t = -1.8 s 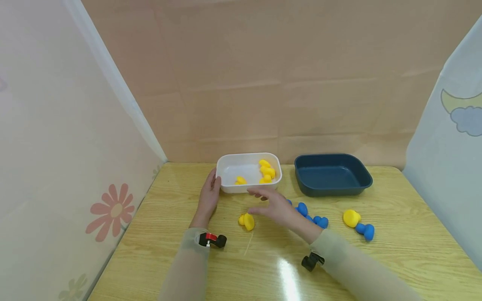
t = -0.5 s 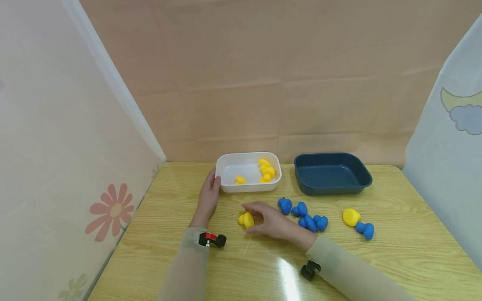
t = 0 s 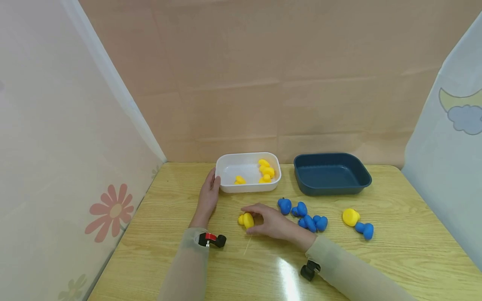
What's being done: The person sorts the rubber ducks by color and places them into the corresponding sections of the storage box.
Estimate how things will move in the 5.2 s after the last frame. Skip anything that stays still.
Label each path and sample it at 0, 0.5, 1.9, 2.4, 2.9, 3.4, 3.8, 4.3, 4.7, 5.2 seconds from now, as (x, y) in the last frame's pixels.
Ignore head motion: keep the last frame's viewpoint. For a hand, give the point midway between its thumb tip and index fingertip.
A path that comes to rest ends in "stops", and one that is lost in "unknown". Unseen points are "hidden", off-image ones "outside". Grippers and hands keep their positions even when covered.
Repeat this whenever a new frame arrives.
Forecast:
yellow rubber duck: (246, 220) (246, 220) (256, 178) (255, 171) (256, 169) (257, 169) (251, 177) stops
right hand: (247, 222) (247, 222) (258, 182) (259, 173) (260, 171) (260, 170) (259, 170) (266, 170) (277, 171) (296, 177)

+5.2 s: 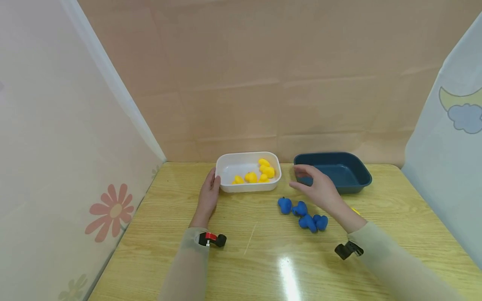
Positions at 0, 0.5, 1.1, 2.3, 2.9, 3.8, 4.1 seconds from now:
yellow rubber duck: (355, 212) (355, 212) (355, 212) (355, 212) (350, 216) (345, 205) (339, 198)
right hand: (297, 177) (317, 184) (339, 193) (354, 212) (353, 216) (349, 204) (343, 198)

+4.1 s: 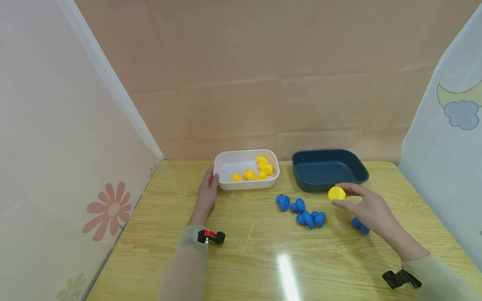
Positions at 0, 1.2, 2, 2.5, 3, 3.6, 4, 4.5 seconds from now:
yellow rubber duck: (337, 194) (298, 178) (278, 169) (272, 164) (263, 162) (259, 162) (231, 165) (231, 165)
right hand: (340, 195) (303, 179) (281, 170) (276, 164) (267, 164) (261, 161) (264, 160) (272, 159)

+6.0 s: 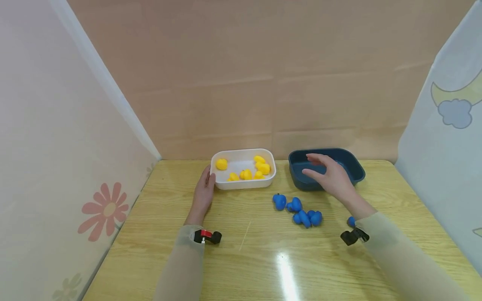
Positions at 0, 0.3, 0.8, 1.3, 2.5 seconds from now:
right hand: (311, 163) (323, 166) (342, 171) (360, 172) (363, 174)

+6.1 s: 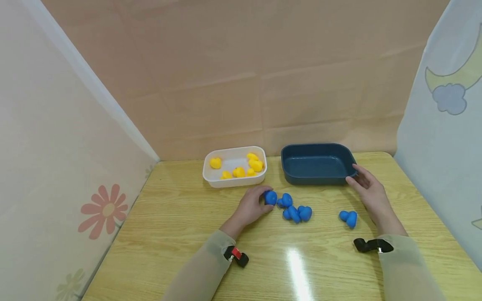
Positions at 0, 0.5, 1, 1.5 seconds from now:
blue rubber duck: hidden (269, 194) (270, 184) (276, 174)

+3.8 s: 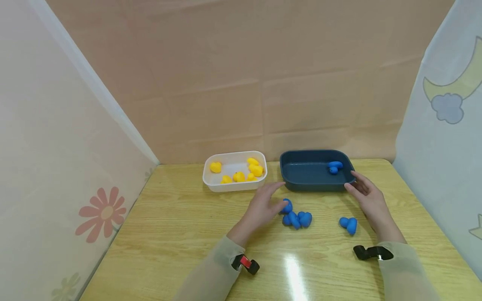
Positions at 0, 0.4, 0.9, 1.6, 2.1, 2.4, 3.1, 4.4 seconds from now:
blue rubber duck: (287, 206) (287, 206) (287, 206) (287, 206) (285, 206) (285, 205) (285, 205) (284, 194)
left hand: (290, 193) (290, 199) (290, 202) (290, 203) (290, 205) (290, 205) (290, 206) (291, 197)

